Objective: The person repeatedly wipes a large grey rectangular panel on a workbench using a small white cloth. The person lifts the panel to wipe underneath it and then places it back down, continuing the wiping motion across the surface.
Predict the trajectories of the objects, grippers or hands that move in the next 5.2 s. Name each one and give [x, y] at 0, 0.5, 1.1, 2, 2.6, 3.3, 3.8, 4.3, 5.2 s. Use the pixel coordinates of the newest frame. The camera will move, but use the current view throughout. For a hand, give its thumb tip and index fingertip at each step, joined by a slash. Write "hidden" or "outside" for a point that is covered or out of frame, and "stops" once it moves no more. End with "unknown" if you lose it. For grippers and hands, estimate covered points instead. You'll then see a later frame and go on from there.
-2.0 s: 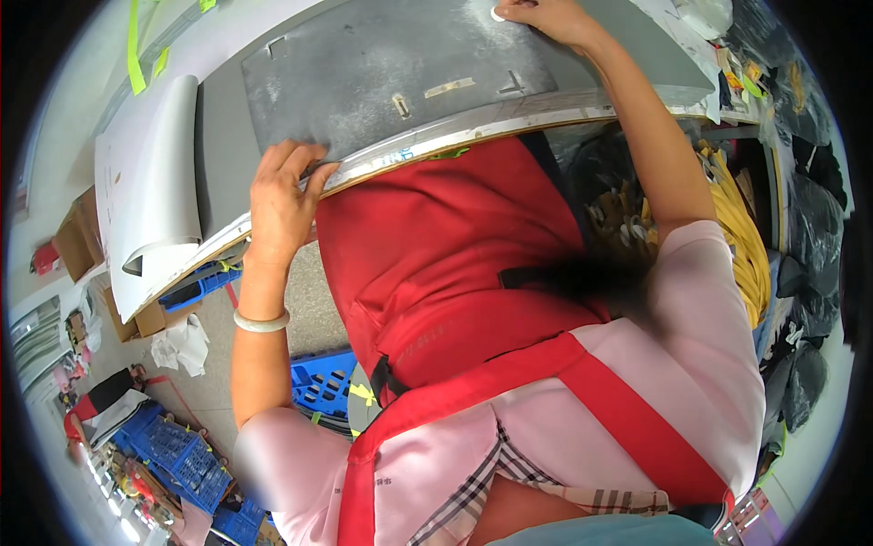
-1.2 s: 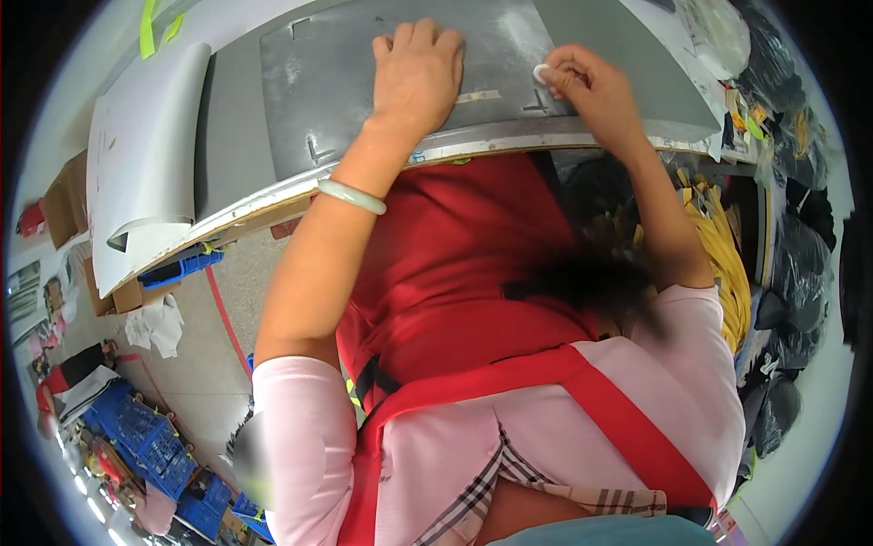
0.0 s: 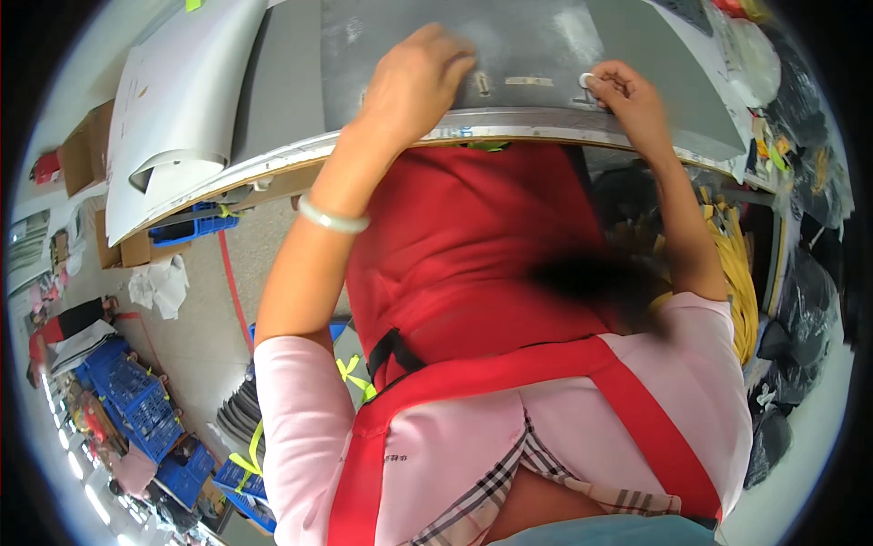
small white chalk piece: [587, 81] [580, 99] [588, 93] outside outside outside [381, 18] [379, 108] [445, 14]
left hand: [469, 64]/[464, 52] [488, 35]/[480, 27] [486, 36]/[480, 26] [486, 41]/[484, 19] [494, 41]/[490, 20] [506, 43]/[491, 15] [507, 42]/[494, 13] [510, 44]/[497, 15] [491, 36]/[483, 10]
right hand: [586, 80]/[584, 78] [585, 101]/[585, 96] [586, 98]/[587, 92] outside outside outside [375, 14]/[382, 17] [386, 90]/[392, 90] [451, 14]/[443, 8]

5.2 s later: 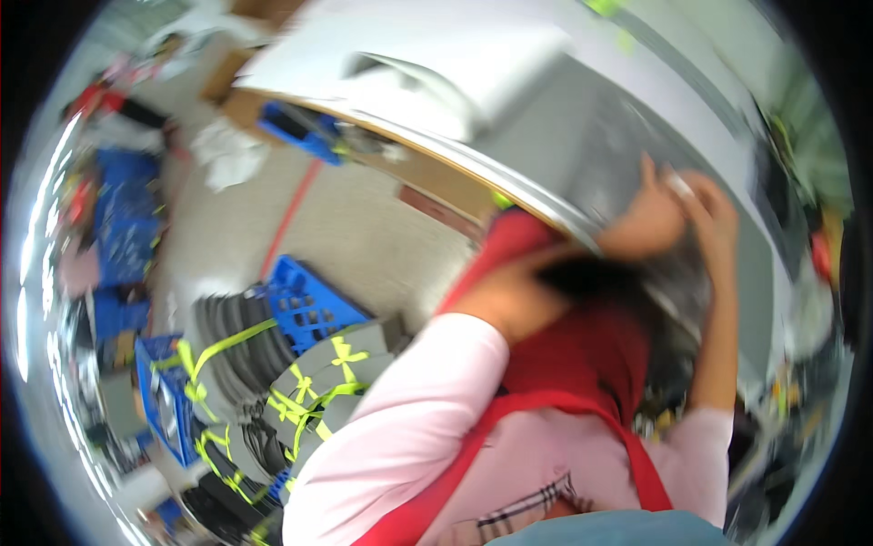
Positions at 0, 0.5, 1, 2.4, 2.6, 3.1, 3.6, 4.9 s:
dark grey slotted template panel: [648, 205] [648, 205] [686, 187] [675, 179] [679, 180] [684, 185] [677, 202] [667, 214]
small white chalk piece: [678, 186] [735, 235] [756, 223] [740, 219] [741, 220] [758, 246] [744, 268] [739, 235]
grey fabric sheet with white backing: [546, 130] [546, 130] [546, 130] [559, 118] [561, 118] [556, 111] [608, 77] [466, 43]
left hand: [684, 219]/[692, 198] [689, 221]/[692, 204] [695, 302]/[710, 294] [662, 264]/[655, 248] [661, 260]/[656, 250] [703, 273]/[706, 270] outside [563, 159]/[571, 149]
right hand: [683, 191]/[679, 179] [738, 233]/[737, 234] [743, 222]/[737, 210] [743, 223]/[733, 209] [746, 225]/[735, 211] [763, 255]/[754, 238] [746, 272]/[734, 257] [741, 240]/[738, 240]

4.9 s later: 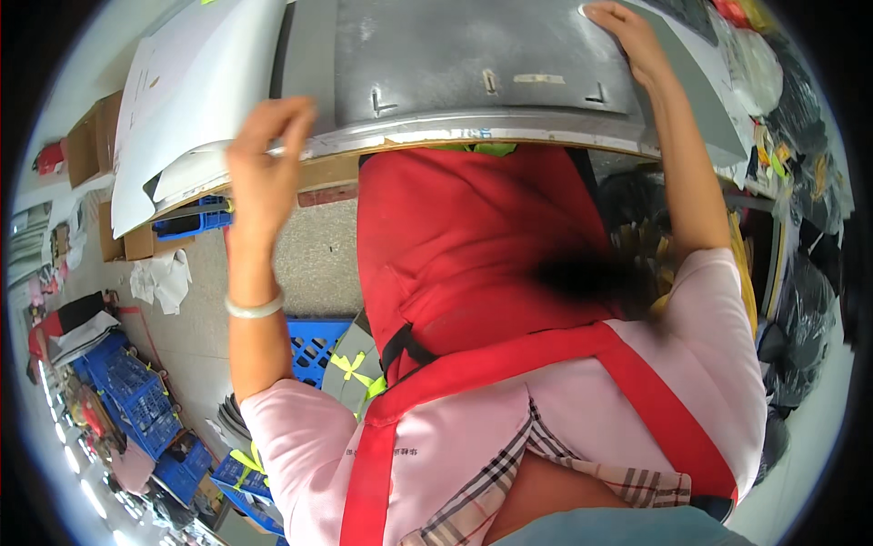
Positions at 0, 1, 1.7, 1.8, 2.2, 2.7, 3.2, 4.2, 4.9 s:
small white chalk piece: [584, 10] hidden hidden hidden [592, 23] [599, 102] [601, 97] hidden outside
left hand: [306, 116]/[306, 101] [396, 120]/[391, 108] [390, 120]/[387, 109] [397, 119]/[391, 109] [524, 58]/[516, 56] [519, 54]/[520, 32] [518, 54]/[519, 33] unknown
right hand: [589, 13]/[587, 15] [584, 15]/[586, 18] [578, 17]/[580, 20] [581, 19]/[585, 21] [589, 22]/[589, 22] [603, 101]/[601, 98] [598, 100]/[599, 97] outside outside

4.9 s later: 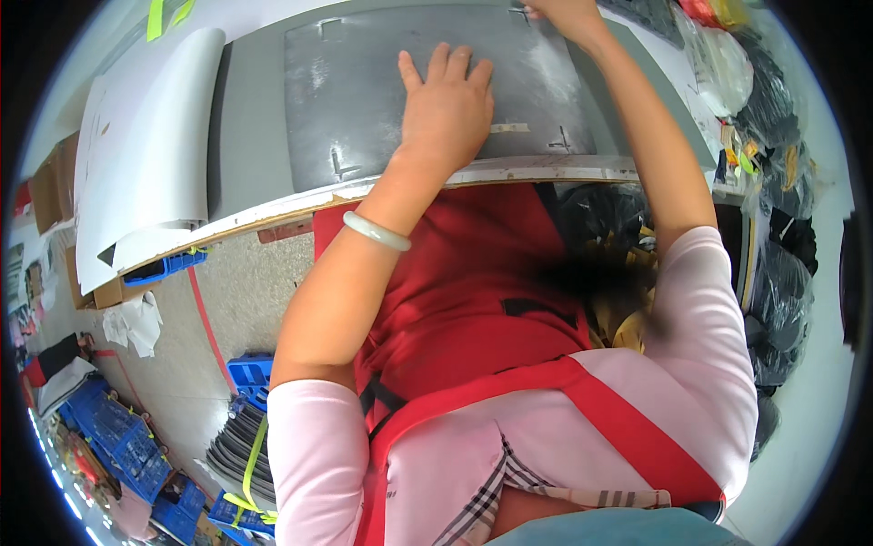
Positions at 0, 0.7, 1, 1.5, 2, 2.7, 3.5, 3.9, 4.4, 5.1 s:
dark grey slotted template panel: [434, 89] [434, 89] [434, 89] [434, 89] [434, 89] [434, 89] [446, 71] [439, 39] [469, 38] [467, 59]
small white chalk piece: [528, 10] [410, 10] [359, 19] [350, 109] [349, 142] [413, 81] [569, 31] hidden hidden [630, 72]
grey fabric sheet with white backing: [254, 123] [254, 123] [254, 123] [254, 123] [254, 123] [254, 123] [254, 123] [254, 123] [308, 129] [251, 111]
left hand: [485, 88]/[483, 62] [498, 89]/[488, 59] [500, 88]/[486, 57] [505, 89]/[495, 66] [507, 81]/[499, 54] [508, 76]/[504, 48] [529, 142]/[547, 122] [451, 146]/[450, 131] [546, 135]/[561, 120] [534, 74]/[517, 80]
right hand: outside [333, 16]/[338, 8] [342, 6]/[347, 12] [344, 105]/[359, 103] [360, 140]/[369, 114] [420, 93]/[419, 77] [571, 36]/[560, 28] [580, 29]/[566, 10] [612, 29]/[594, 6] [626, 73]/[617, 59]

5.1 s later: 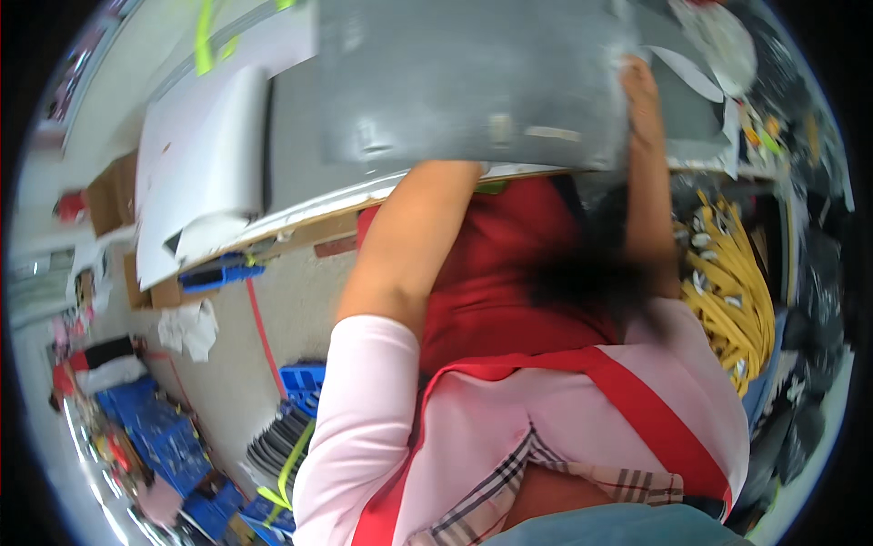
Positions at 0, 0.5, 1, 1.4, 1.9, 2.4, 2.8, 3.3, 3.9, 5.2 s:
dark grey slotted template panel: [477, 75] [522, 72] [494, 84] [455, 92] [458, 105] [457, 111] [457, 112] [455, 110] stops
small white chalk piece: [621, 63] [637, 78] [588, 62] [542, 52] hidden hidden hidden hidden [560, 56] [572, 128]
grey fabric sheet with white backing: [300, 130] [229, 137] [205, 170] [232, 146] stops
left hand: [533, 79]/[521, 87] [120, 193]/[124, 195] [137, 276]/[148, 286] [350, 169]/[343, 153] [384, 174]/[376, 163] [384, 174]/[375, 164] [379, 174]/[374, 165] [382, 176]/[374, 166] [491, 94]/[488, 96] [490, 91]/[486, 72]
right hand: [616, 64]/[608, 53] [636, 78]/[622, 70] [606, 69]/[600, 64] [546, 53]/[545, 52] [548, 52]/[550, 52] [552, 55]/[554, 55] [547, 57]/[549, 57] [542, 58]/[548, 57] [560, 56]/[561, 57] [572, 125]/[577, 125]

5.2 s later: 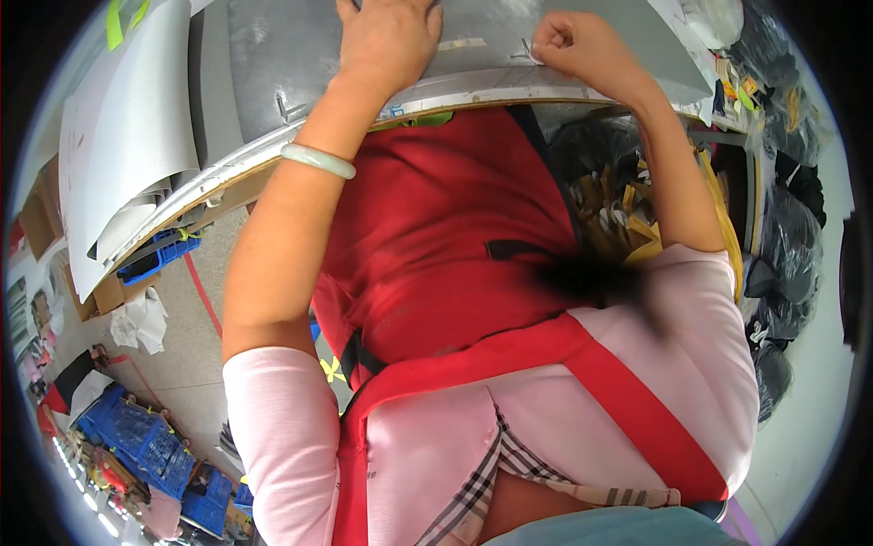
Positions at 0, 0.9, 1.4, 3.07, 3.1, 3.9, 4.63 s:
small white chalk piece: [535, 52] outside outside [304, 86] [307, 88] [300, 102] outside
left hand: [434, 9]/outside [436, 16]/outside [441, 15]/outside [459, 14]/outside [455, 14]/outside [462, 12]/outside [438, 7]/outside
right hand: [536, 48]/[541, 49] outside outside [305, 70]/[316, 66] [311, 80]/[321, 73] [306, 88]/[315, 70] outside

